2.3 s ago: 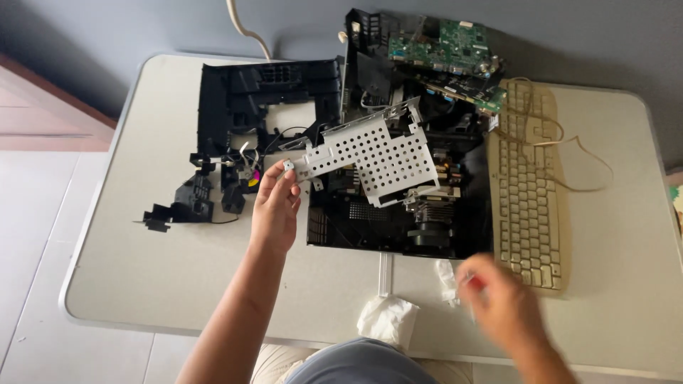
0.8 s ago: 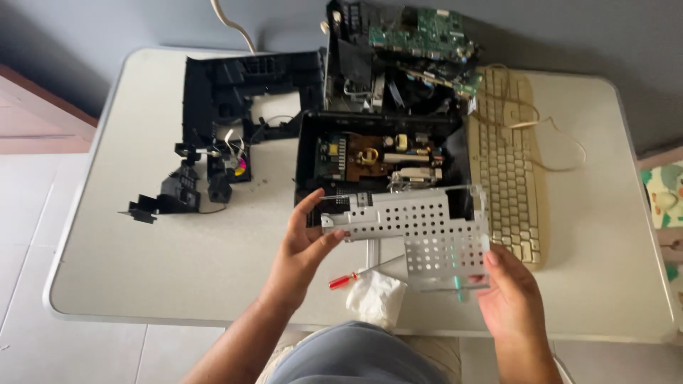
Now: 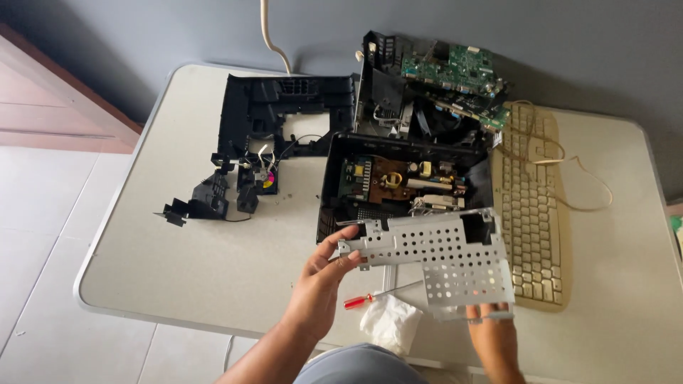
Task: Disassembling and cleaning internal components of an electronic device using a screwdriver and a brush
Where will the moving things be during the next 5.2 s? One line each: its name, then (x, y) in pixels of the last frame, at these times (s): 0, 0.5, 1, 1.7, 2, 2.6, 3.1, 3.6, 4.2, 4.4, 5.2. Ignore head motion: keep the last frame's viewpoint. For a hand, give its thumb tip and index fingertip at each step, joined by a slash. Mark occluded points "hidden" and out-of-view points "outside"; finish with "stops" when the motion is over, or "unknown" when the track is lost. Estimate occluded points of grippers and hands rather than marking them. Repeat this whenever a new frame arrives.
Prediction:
perforated metal shield plate: (440, 254) (431, 255) (427, 253) (424, 250) (416, 257) (413, 251) (424, 251) (429, 263) (431, 268) (432, 269) (434, 291)
mint green toothbrush: (489, 307) (494, 310) (487, 263) (399, 279) (484, 260) (458, 272) (445, 270) (457, 278) (440, 271) (415, 281) (486, 275)
left hand: (356, 259)/(358, 233) (348, 260)/(351, 235) (355, 261)/(353, 237) (351, 263)/(354, 240) (343, 263)/(345, 240) (332, 256)/(338, 237) (349, 262)/(352, 242) (357, 271)/(361, 249) (360, 279)/(362, 254) (361, 279)/(365, 254) (355, 280)/(361, 260)
right hand: (471, 306)/(479, 293) (494, 328)/(497, 319) (509, 297)/(502, 263) (424, 308)/(414, 286) (505, 295)/(496, 269) (471, 302)/(470, 276) (481, 296)/(465, 277) (495, 304)/(476, 281) (473, 296)/(460, 277) (452, 306)/(434, 286) (523, 309)/(507, 283)

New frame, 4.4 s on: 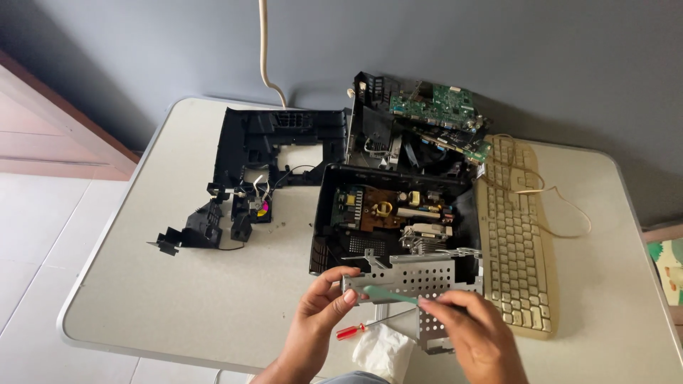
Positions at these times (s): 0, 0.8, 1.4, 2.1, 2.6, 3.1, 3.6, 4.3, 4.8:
perforated metal shield plate: (420, 286) (423, 307) (409, 299) (410, 301) (408, 271) (401, 257) (397, 252) (392, 246) (384, 234)
mint green toothbrush: (406, 299) (472, 292) (491, 286) (434, 282) (441, 282) (439, 279) (436, 280) (472, 282) (453, 297)
left hand: (353, 296)/(357, 273) (348, 298)/(353, 279) (325, 288)/(333, 268) (341, 299)/(345, 277) (341, 284)/(343, 263) (340, 283)/(340, 261) (327, 274)/(331, 254) (310, 273)/(315, 252) (305, 268)/(308, 246)
right hand: (441, 323)/(423, 303) (509, 325)/(492, 300) (528, 319)/(511, 293) (467, 301)/(456, 283) (462, 306)/(456, 285) (458, 308)/(451, 284) (460, 313)/(451, 287) (489, 312)/(488, 291) (469, 325)/(467, 302)

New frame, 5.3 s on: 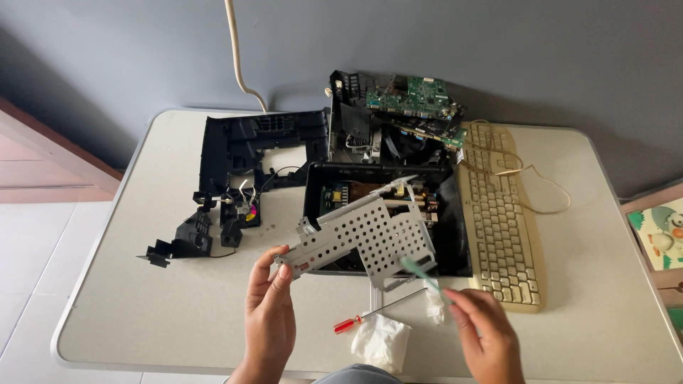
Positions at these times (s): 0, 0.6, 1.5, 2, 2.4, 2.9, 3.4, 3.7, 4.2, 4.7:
perforated metal shield plate: (365, 233) (376, 252) (391, 270) (387, 269) (390, 276) (390, 273) (397, 283) (390, 281) (394, 271) (373, 288)
mint green toothbrush: (434, 285) (487, 259) (418, 269) (438, 269) (408, 276) (410, 280) (491, 306) (482, 304) (489, 304) (467, 328)
left hand: (285, 272)/(289, 249) (285, 274)/(292, 252) (325, 281)/(328, 262) (320, 287)/(322, 269) (324, 291)/(327, 271) (327, 296)/(329, 275) (317, 268)/(325, 249) (312, 254)/(320, 236) (352, 291)/(353, 278) (347, 287)/(352, 285)
right hand: (452, 310)/(447, 291) (499, 291)/(499, 268) (443, 295)/(433, 272) (462, 297)/(455, 274) (433, 298)/(425, 281) (434, 305)/(424, 283) (461, 314)/(448, 300) (449, 319)/(437, 314) (445, 313)/(437, 307) (437, 341)/(437, 331)

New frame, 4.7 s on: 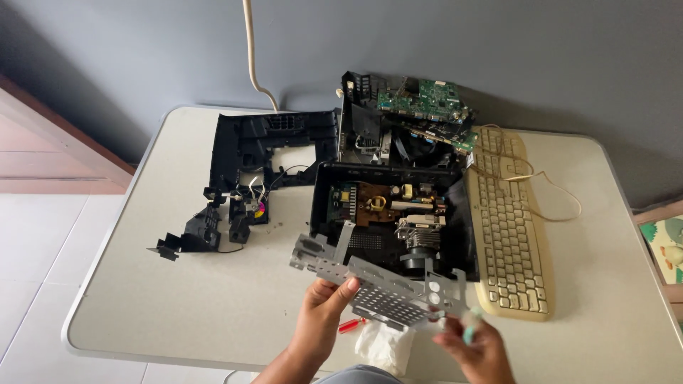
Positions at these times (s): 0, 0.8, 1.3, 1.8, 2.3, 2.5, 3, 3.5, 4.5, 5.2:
perforated metal shield plate: (378, 288) (355, 279) (351, 283) (347, 276) (347, 283) (339, 277) (347, 278) (362, 283) (376, 294) (391, 279)
mint green toothbrush: (471, 330) (451, 306) (449, 293) (442, 304) (454, 287) (454, 314) (439, 314) (400, 306) (447, 294) (430, 330)
left hand: (352, 286)/(357, 284) (335, 288)/(339, 281) (329, 290)/(336, 280) (323, 285)/(327, 285) (324, 290)/(330, 280) (318, 284)/(323, 279) (324, 287)/(329, 277) (348, 297)/(348, 298) (361, 299)/(361, 301) (372, 298)/(365, 259)
right hand: (440, 342)/(440, 332) (460, 323)/(465, 304) (458, 313)/(465, 292) (451, 321)/(458, 300) (465, 307)/(472, 287) (463, 330)/(465, 310) (446, 329)/(449, 306) (418, 320)/(422, 298) (452, 309)/(444, 293) (420, 319)/(424, 294)

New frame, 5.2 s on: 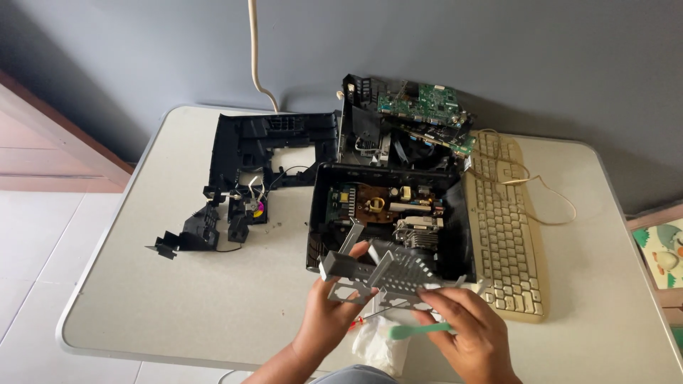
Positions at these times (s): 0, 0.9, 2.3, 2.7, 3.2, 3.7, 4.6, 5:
perforated metal shield plate: (391, 277) (375, 255) (389, 272) (395, 276) (403, 289) (402, 293) (399, 280) (383, 265)
mint green toothbrush: (429, 329) (511, 283) (448, 305) (427, 300) (410, 279) (405, 284) (390, 291) (442, 303)
left hand: (372, 295)/(366, 257) (342, 286)/(337, 296) (349, 291)/(352, 283) (357, 288)/(363, 268) (368, 308)/(370, 283) (378, 318)/(380, 288) (370, 308)/(370, 295) (349, 289)/(348, 278)
right hand: (419, 317)/(423, 292) (528, 296)/(522, 284) (463, 312)/(472, 306) (454, 324)/(443, 302) (440, 302)/(427, 281) (428, 312)/(418, 287) (421, 314)/(408, 295) (474, 326)/(459, 307)

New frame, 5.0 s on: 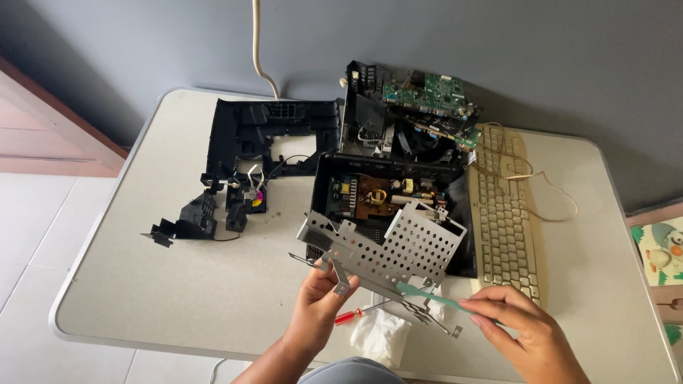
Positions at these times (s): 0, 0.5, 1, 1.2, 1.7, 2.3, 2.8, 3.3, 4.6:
perforated metal shield plate: (386, 261) (383, 270) (378, 271) (377, 272) (373, 257) (364, 252) (365, 254) (370, 261) (376, 272)
mint green toothbrush: (445, 302) (474, 271) (446, 273) (458, 261) (460, 276) (453, 307) (460, 304) (492, 279) (452, 283)
left hand: (351, 285)/(349, 273) (345, 289)/(345, 274) (341, 293)/(341, 280) (340, 296)/(342, 281) (335, 284)/(337, 268) (323, 277)/(326, 261) (322, 278)/(327, 258) (326, 281)/(331, 266) (335, 289)/(338, 272)
right hand: (477, 326)/(462, 307) (493, 297)/(491, 273) (465, 291)/(462, 276) (472, 283)/(472, 263) (473, 302)/(470, 281) (480, 330)/(465, 311) (484, 327)/(472, 307) (509, 310)/(504, 283) (477, 309)/(466, 284)

